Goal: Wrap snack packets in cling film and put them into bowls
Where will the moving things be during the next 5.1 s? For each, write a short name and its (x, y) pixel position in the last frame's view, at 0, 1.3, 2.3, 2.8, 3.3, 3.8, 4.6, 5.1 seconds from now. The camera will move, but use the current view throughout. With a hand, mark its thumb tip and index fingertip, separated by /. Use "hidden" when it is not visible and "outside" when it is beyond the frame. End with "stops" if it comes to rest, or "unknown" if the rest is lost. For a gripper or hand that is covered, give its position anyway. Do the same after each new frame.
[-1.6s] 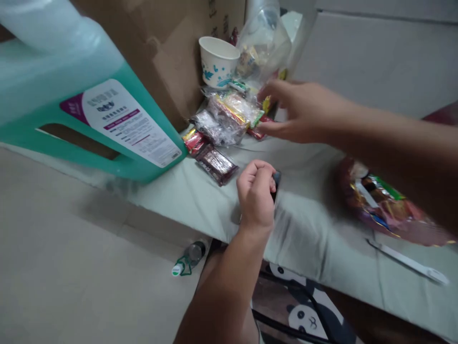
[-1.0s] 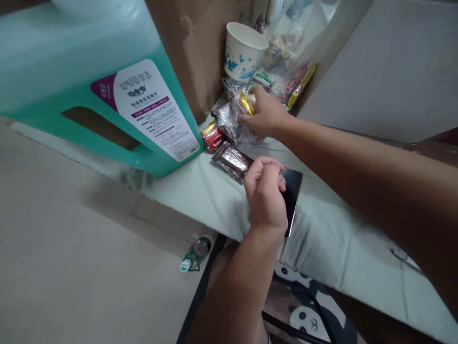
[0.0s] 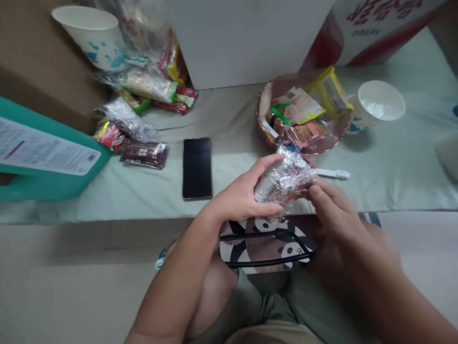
bunch of snack bars: (285, 182) (279, 189) (282, 191) (287, 191) (279, 189) (280, 184) (281, 176) (283, 178)
clear cling film sheet: (285, 178) (281, 187) (284, 188) (288, 188) (279, 185) (280, 179) (281, 172) (295, 169)
white utility knife: (331, 174) (309, 177) (336, 222) (339, 164) (351, 166) stops
left hand: (285, 210)/(286, 158) (282, 192)/(272, 181) (285, 197)/(265, 180) (263, 174)/(259, 181) (252, 174)/(251, 176) (246, 166)/(248, 164) (257, 169)/(260, 173) (256, 147)/(259, 153)
right hand: (301, 183)/(293, 185) (315, 187)/(310, 192) (350, 226)/(339, 216) (334, 178)/(330, 168) (307, 181)/(297, 183) (315, 177)/(307, 178) (305, 193)/(298, 182) (351, 165)/(330, 166)

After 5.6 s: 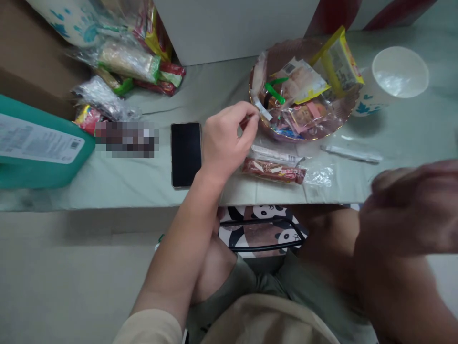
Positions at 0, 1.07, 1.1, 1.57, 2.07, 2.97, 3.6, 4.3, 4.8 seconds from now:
bunch of snack bars: (274, 165) (262, 181) (261, 181) (267, 205) (332, 201) (322, 188) (333, 71) (316, 104) (316, 104)
clear cling film sheet: (286, 153) (277, 154) (277, 153) (256, 157) (253, 155) (253, 162) (257, 162) (267, 173) (279, 171)
left hand: (258, 115)/(255, 124) (252, 106)/(247, 119) (251, 106)/(245, 118) (234, 94)/(229, 110) (227, 95)/(223, 108) (218, 97)/(216, 109) (224, 98)/(223, 109) (243, 123)/(240, 127) (244, 119)/(241, 133)
right hand: (315, 168)/(306, 154) (272, 188)/(269, 179) (273, 188)/(269, 179) (281, 206)/(271, 194) (311, 207)/(313, 204) (309, 202)/(318, 198) (319, 107)/(328, 57) (309, 161)/(308, 156) (354, 137)/(339, 145)

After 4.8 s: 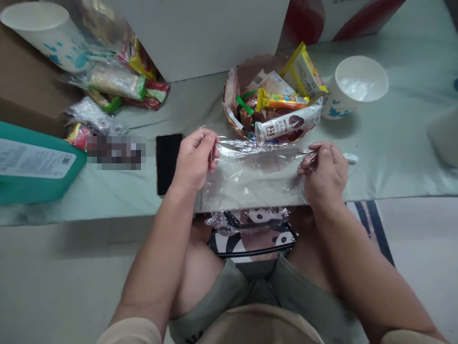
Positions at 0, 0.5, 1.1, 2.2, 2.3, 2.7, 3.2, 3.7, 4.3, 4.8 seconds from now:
clear cling film sheet: (254, 177) (265, 170) (262, 188) (223, 161) (222, 159) (231, 168) (226, 165) (235, 173) (232, 173) (243, 171)
left hand: (215, 131)/(215, 143) (234, 189)/(228, 182) (232, 179)/(231, 177) (141, 120)/(147, 127) (138, 121)/(144, 126) (157, 125)/(160, 128) unknown
right hand: (321, 142)/(310, 150) (347, 144)/(341, 145) (333, 137)/(327, 140) (278, 176)/(284, 177) (281, 172)/(281, 174) (288, 150)/(291, 157) (281, 167)/(290, 171) (289, 166)/(288, 161) (281, 177)/(276, 161) (313, 156)/(305, 155)

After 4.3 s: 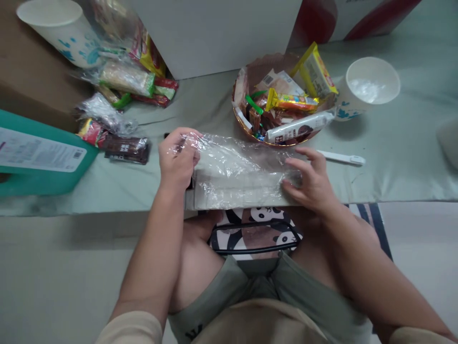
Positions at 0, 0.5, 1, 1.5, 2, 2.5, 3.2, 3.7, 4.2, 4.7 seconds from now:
clear cling film sheet: (240, 172) (251, 169) (253, 173) (260, 162) (250, 173) (245, 181) (267, 179) (258, 169) (238, 186) (271, 146)
left hand: (196, 130)/(199, 139) (194, 136)/(198, 137) (203, 154)/(204, 140) (214, 149)/(213, 143) (189, 154)/(180, 164) (174, 147)/(172, 158) (203, 152)/(203, 153) (218, 165)/(213, 142) (219, 181)/(222, 153) (249, 178)/(250, 167)
right hand: (286, 177)/(283, 161) (321, 157)/(312, 155) (308, 159)/(311, 164) unknown

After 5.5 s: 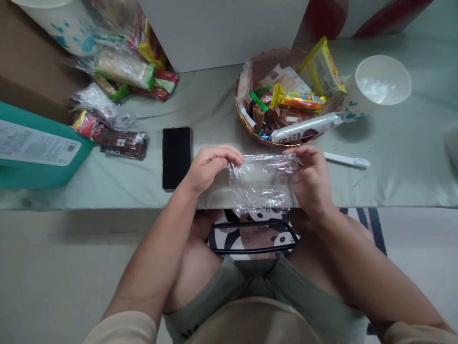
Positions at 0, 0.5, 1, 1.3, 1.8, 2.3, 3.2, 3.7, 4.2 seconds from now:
clear cling film sheet: (263, 182) (264, 172) (260, 173) (260, 180) (253, 183) (259, 185) (417, 40) hidden hidden
left hand: (233, 162)/(239, 169) (253, 175)/(249, 165) (252, 173)/(249, 162) (233, 157)/(236, 172) (238, 175)/(249, 164) (260, 188)/(267, 177) (255, 165)/(252, 169) (248, 160)/(245, 165) (134, 123)/(147, 153)
right hand: (290, 166)/(294, 154) (283, 168)/(300, 158) (272, 171)/(274, 169) (294, 164)/(283, 178) (251, 200)/(253, 194) (254, 195)/(256, 199) (411, 51)/(417, 82) (331, 58)/(342, 81) outside/(165, 20)

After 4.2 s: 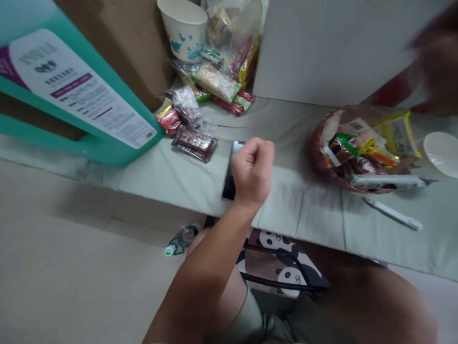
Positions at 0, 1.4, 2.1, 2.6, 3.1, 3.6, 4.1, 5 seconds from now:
white utility knife: (394, 214) (389, 208) (381, 216) (351, 219) (338, 211) (365, 213) (391, 219) (391, 219)
film-wrapped brown snack packet: (195, 143) (289, 178) (274, 178) (288, 178) (293, 173) (290, 190) (294, 201) (306, 201)
left hand: (269, 136)/(264, 163) (325, 186)/(306, 168) (308, 188)/(296, 170) (311, 191)/(311, 162) (325, 183)/(307, 158) (301, 184)/(297, 178) (310, 203)/(308, 197) (315, 209)/(319, 201)
right hand: (348, 32)/(319, 65) (369, 210)/(375, 195) (387, 221)/(382, 217) (345, 226)/(333, 227) (330, 218)/(337, 239) (371, 221)/(366, 209) (326, 205)/(313, 198) (353, 224)/(349, 215)

